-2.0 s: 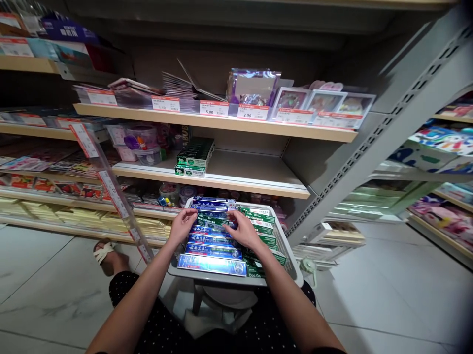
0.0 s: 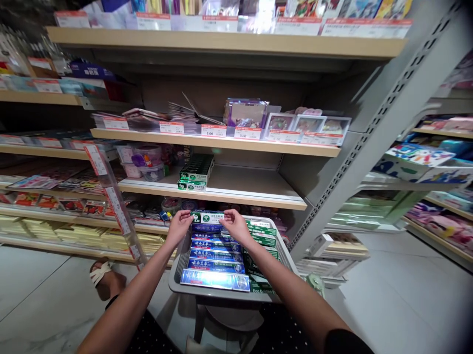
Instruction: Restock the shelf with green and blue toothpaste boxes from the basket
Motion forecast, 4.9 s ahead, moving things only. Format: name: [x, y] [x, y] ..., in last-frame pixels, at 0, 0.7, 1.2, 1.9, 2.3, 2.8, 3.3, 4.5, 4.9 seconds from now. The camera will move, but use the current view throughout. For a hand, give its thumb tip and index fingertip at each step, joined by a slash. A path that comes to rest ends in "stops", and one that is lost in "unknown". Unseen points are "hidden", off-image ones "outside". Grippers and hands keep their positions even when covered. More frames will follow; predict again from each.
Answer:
green and white toothpaste box: [208, 217] [192, 182] stops
green toothpaste box with pink logo: [259, 224] [259, 224] [259, 224] [259, 224] [260, 225] [260, 226] [261, 222] [229, 192] [230, 188]
left hand: [194, 215]/[190, 212] [181, 178]/[180, 174] [182, 177]/[179, 174] [192, 182]/[190, 176] [248, 233]/[247, 222] [251, 229]/[249, 223] [249, 218]/[247, 223] [217, 191]/[219, 187] [218, 187]/[220, 183]
right hand: [221, 219]/[224, 213] [205, 181]/[207, 177] [205, 180]/[207, 176] [267, 187]/[269, 185] [274, 231]/[271, 222] [274, 225]/[278, 221] [275, 223]/[276, 219] [239, 194]/[240, 188] [239, 190]/[239, 185]

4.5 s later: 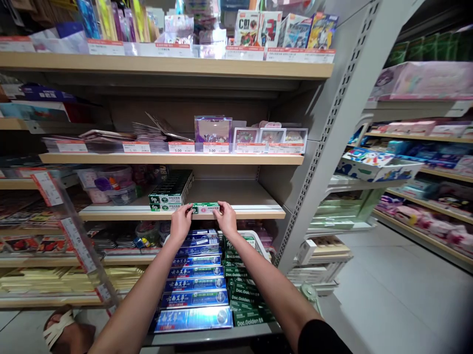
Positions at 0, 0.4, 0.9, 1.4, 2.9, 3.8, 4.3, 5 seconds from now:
green toothpaste box with pink logo: hidden hidden hidden hidden [234, 250] [225, 230] [204, 211] [204, 206]
left hand: [191, 209]/[194, 204] [193, 204]/[195, 199] [193, 205]/[196, 198] [194, 221]/[197, 211] [219, 250]/[217, 249] [211, 231]/[208, 225] [191, 211]/[192, 206] [192, 205]/[192, 200]
right hand: [215, 209]/[216, 202] [216, 204]/[216, 199] [216, 205]/[217, 197] [233, 216]/[233, 210] [248, 248]/[249, 247] [236, 231]/[241, 226] [215, 211]/[218, 206] [216, 207]/[218, 201]

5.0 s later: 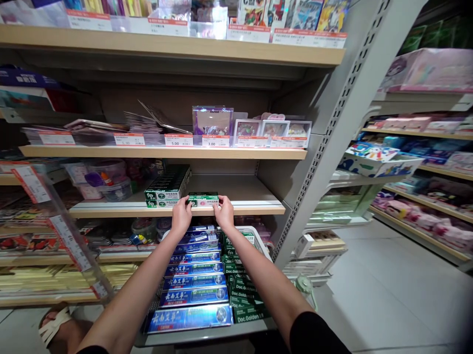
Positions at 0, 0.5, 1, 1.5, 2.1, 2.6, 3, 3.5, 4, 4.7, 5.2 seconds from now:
green toothpaste box with pink logo: hidden hidden hidden [240, 234] [238, 239] [238, 235] [237, 231] [235, 232] [210, 212] [202, 207] [202, 202]
left hand: [191, 202]/[191, 196] [192, 204]/[188, 193] [191, 218]/[189, 205] [230, 238]/[226, 228] [233, 248]/[227, 234] [229, 240]/[224, 226] [224, 232]/[221, 227] [223, 230]/[219, 226] [199, 211]/[194, 206] [191, 208]/[188, 202] [192, 204]/[189, 197]
right hand: [215, 204]/[217, 197] [214, 204]/[219, 193] [234, 217]/[236, 209] [253, 234]/[254, 226] [248, 243]/[249, 230] [251, 233]/[254, 225] [248, 229]/[251, 227] [246, 229]/[250, 225] [222, 211]/[227, 204] [213, 208]/[216, 201] [213, 204]/[217, 198]

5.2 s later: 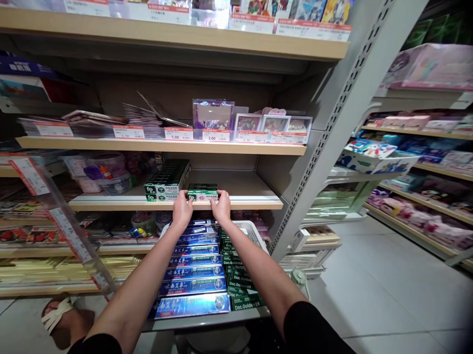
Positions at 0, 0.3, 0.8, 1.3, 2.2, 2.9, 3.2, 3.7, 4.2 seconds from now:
green toothpaste box with pink logo: hidden hidden hidden [238, 260] [233, 249] [231, 244] [227, 233] [205, 202] [203, 201]
left hand: [191, 199]/[189, 191] [192, 197]/[189, 191] [193, 204]/[187, 190] [222, 269]/[232, 255] [221, 247]/[220, 240] [219, 240]/[215, 240] [213, 233]/[209, 228] [192, 201]/[190, 195] [190, 200]/[190, 195]
right hand: [213, 198]/[216, 192] [212, 197]/[216, 191] [214, 202]/[221, 192] [254, 268]/[241, 246] [242, 247]/[244, 235] [243, 242]/[244, 235] [238, 232]/[243, 224] [216, 200]/[220, 195] [215, 202]/[217, 195]

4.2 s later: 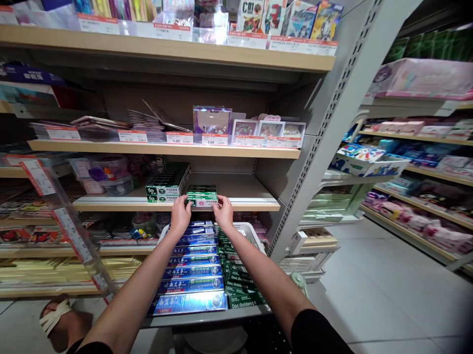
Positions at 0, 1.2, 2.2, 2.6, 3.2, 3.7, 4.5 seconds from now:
green toothpaste box with pink logo: hidden hidden [240, 272] [233, 253] [228, 247] [225, 240] [201, 204]
left hand: [190, 201]/[190, 196] [193, 202]/[189, 191] [231, 284]/[239, 270] [225, 256]/[227, 249] [215, 243]/[212, 240] [213, 237]/[210, 231] [189, 203]/[187, 196]
right hand: [213, 203]/[215, 196] [212, 203]/[220, 190] [254, 279]/[252, 274] [244, 256]/[244, 254] [240, 247]/[243, 243] [234, 242]/[240, 236] [210, 203]/[216, 198]

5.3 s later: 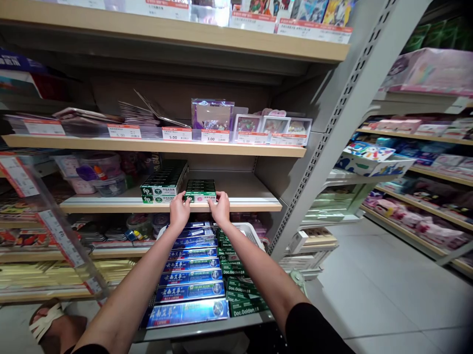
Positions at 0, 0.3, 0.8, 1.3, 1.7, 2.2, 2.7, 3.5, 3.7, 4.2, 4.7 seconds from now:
green toothpaste box with pink logo: hidden hidden hidden [232, 258] [234, 258] [234, 253] [235, 249] [230, 239] [217, 222] [199, 205] [200, 200]
left hand: [190, 197]/[187, 191] [189, 198]/[186, 189] [188, 207]/[185, 196] [220, 256]/[224, 245] [222, 257]/[224, 250] [220, 252]/[223, 247] [219, 244]/[222, 241] [216, 240]/[214, 228] [204, 221]/[198, 213] [188, 204]/[185, 199] [189, 200]/[187, 195]
right hand: [210, 199]/[215, 193] [209, 199]/[216, 192] [215, 207]/[223, 196] [239, 253]/[239, 236] [241, 256]/[245, 246] [243, 251]/[246, 241] [244, 247]/[248, 238] [240, 240]/[246, 235] [226, 222]/[234, 216] [209, 204]/[215, 200] [210, 201]/[215, 196]

